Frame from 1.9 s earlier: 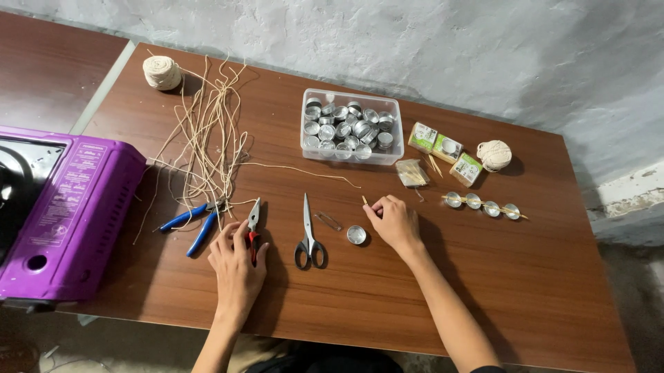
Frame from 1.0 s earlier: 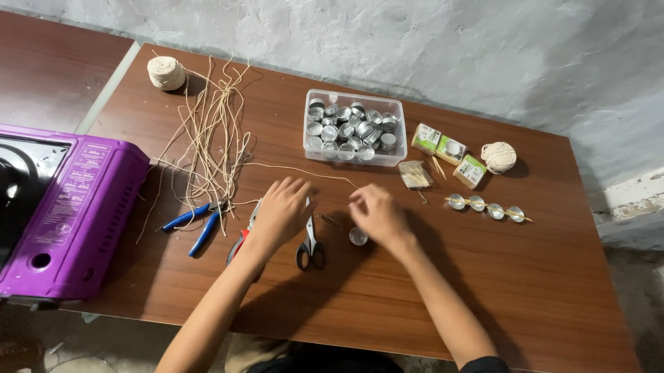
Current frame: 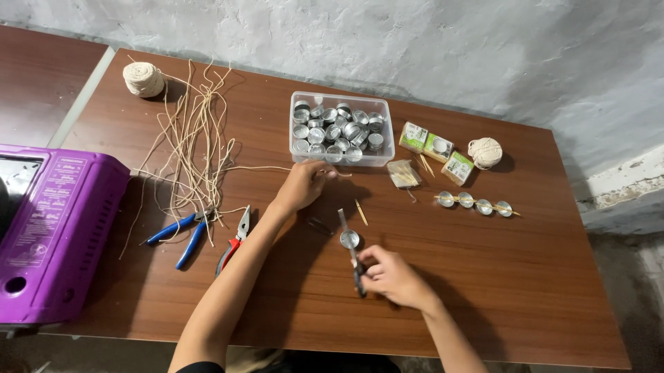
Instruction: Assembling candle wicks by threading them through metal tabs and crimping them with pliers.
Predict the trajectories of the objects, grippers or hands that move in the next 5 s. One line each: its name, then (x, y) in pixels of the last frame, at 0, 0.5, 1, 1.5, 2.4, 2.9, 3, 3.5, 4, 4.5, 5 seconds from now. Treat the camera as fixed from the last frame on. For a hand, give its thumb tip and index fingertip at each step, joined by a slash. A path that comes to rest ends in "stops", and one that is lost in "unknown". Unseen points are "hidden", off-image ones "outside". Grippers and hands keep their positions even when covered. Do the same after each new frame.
black-handled scissors: (353, 254) (363, 212) (356, 210) (360, 208) (419, 223) (419, 241) stops
long strand of wick string: (287, 169) (290, 171) (293, 173) (294, 175) (295, 175) (303, 176) stops
short piece of wick: hidden hidden hidden (364, 196) (364, 196) (365, 202) (365, 202) (344, 206) (346, 208) (337, 197) (348, 206)
left hand: (333, 173)/(335, 177) (343, 183)/(343, 181) (343, 191)/(341, 193) (348, 191)/(347, 192) (357, 178)/(354, 174) (319, 207)/(317, 202) (319, 204)/(315, 201) (339, 206)/(340, 197) (343, 212)/(344, 204) (334, 199)/(334, 190) (345, 207)/(343, 201)
right hand: (361, 282)/(358, 265) (355, 236)/(354, 218) (348, 229)/(348, 216) (354, 235)/(349, 222) (416, 258)/(419, 233) (369, 208)/(372, 206) (364, 204)/(368, 203) (350, 209)/(348, 212) (350, 210)/(350, 210) (362, 223)/(364, 214) (359, 202)/(363, 196)

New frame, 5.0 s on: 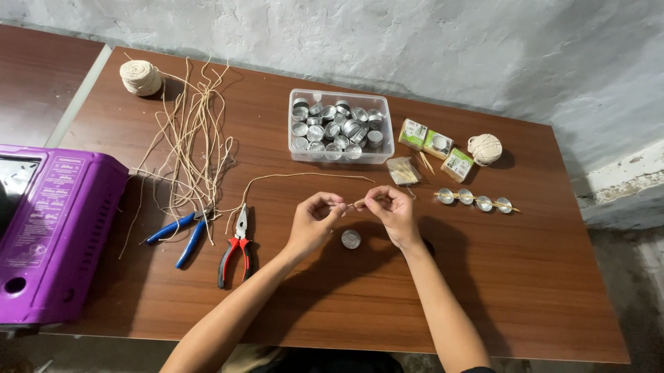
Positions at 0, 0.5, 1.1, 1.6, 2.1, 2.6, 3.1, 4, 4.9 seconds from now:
left hand: (344, 206)/(342, 200) (347, 208)/(345, 201) (348, 209)/(346, 203) (346, 209)/(344, 204) (349, 212)/(347, 204) (348, 213)/(343, 202) (348, 215)/(343, 205) stops
right hand: (358, 201)/(362, 195) (358, 204)/(360, 199) (360, 207)/(360, 202) (358, 206)/(359, 203) (360, 207)/(364, 207) (356, 210)/(361, 210) stops

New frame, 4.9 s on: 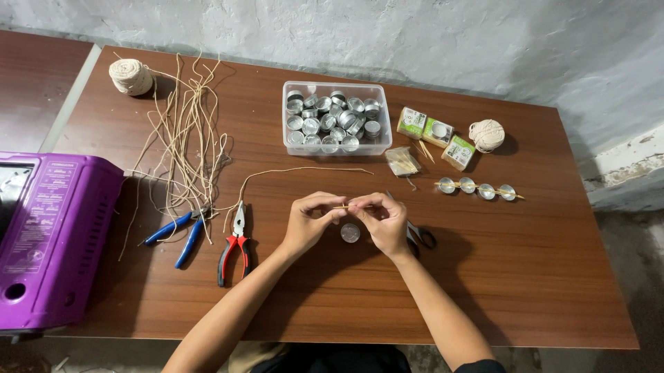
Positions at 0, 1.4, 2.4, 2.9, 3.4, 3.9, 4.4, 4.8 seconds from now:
left hand: (347, 212)/(345, 199) (339, 209)/(340, 212) (341, 213)/(341, 211) (345, 223)/(341, 198) (342, 207)/(341, 198) (338, 208)/(337, 200) (338, 208)/(337, 202) (339, 216)/(341, 205)
right hand: (349, 206)/(357, 208) (344, 212)/(351, 217) (346, 210)/(356, 218) (346, 210)/(356, 218) (346, 210)/(345, 195) (339, 211)/(339, 200) (341, 204)/(342, 199) (344, 208)/(345, 203)

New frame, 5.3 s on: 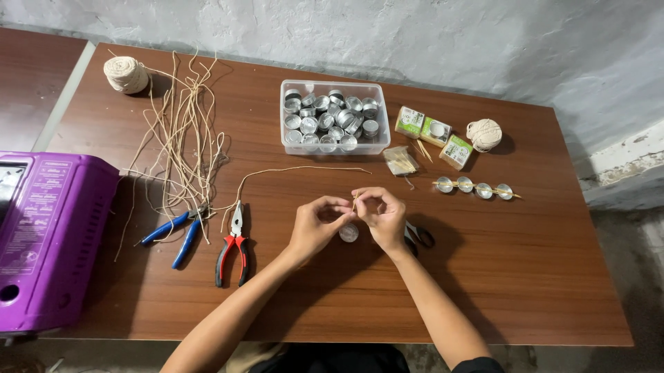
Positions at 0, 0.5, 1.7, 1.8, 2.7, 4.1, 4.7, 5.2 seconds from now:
short piece of wick: (353, 209) (351, 208) (350, 203) (351, 205) (349, 203) (349, 201) (354, 209) (365, 224)
wooden toothpick: (354, 205) (352, 202) (349, 202) (349, 204) (348, 202) (347, 201) (355, 210) (364, 226)
left hand: (356, 217)/(350, 204) (353, 213)/(349, 206) (346, 208)/(344, 201) (345, 210)/(344, 202) (344, 207)/(344, 200) (340, 201)/(343, 203) (342, 213)/(343, 207) (353, 228)/(338, 228)
right hand: (356, 199)/(360, 199) (349, 202)/(351, 199) (354, 200)/(350, 198) (355, 203)/(353, 201) (354, 200)/(350, 201) (353, 202)/(349, 202) (362, 213)/(362, 213) (375, 227)/(373, 227)

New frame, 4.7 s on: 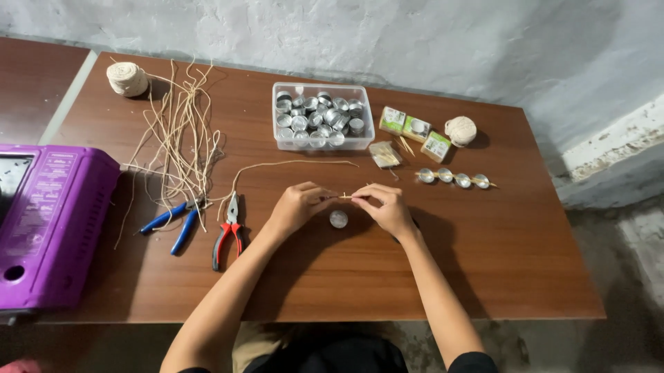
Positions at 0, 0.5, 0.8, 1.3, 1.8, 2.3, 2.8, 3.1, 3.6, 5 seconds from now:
short piece of wick: (344, 196) (355, 211) (351, 210) (355, 223) (349, 216) (345, 215) (347, 213) stops
wooden toothpick: (345, 197) (354, 213) (354, 213) (355, 225) (346, 218) (343, 216) (344, 214) stops
left hand: (334, 201)/(335, 195) (344, 215)/(331, 215) (338, 216)/(328, 217) (344, 225)/(340, 225) (337, 222)/(336, 219) (337, 219)/(336, 217) stops
right hand: (352, 199)/(352, 199) (365, 214)/(363, 213) (366, 215)/(364, 212) (363, 223)/(362, 224) (353, 221)/(352, 217) (349, 212)/(346, 212) (353, 211)/(349, 213) stops

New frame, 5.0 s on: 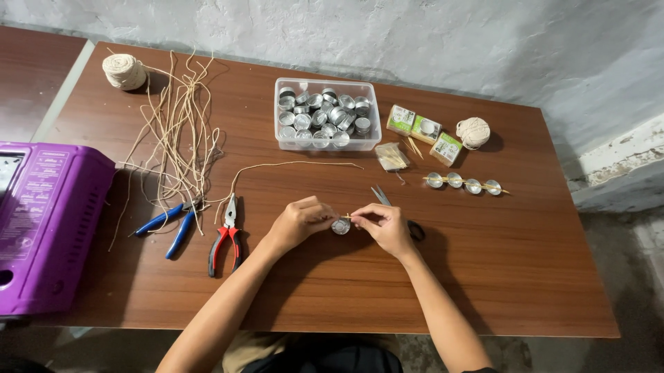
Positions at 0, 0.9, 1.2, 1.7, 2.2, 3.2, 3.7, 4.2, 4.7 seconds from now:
left hand: (335, 219)/(335, 217) (338, 222)/(338, 221) (338, 223)/(337, 222) (338, 221)/(336, 219) (336, 219)/(335, 218) (335, 221)/(335, 216) (327, 228)/(330, 221) (323, 230)/(327, 226) (324, 233)/(329, 229)

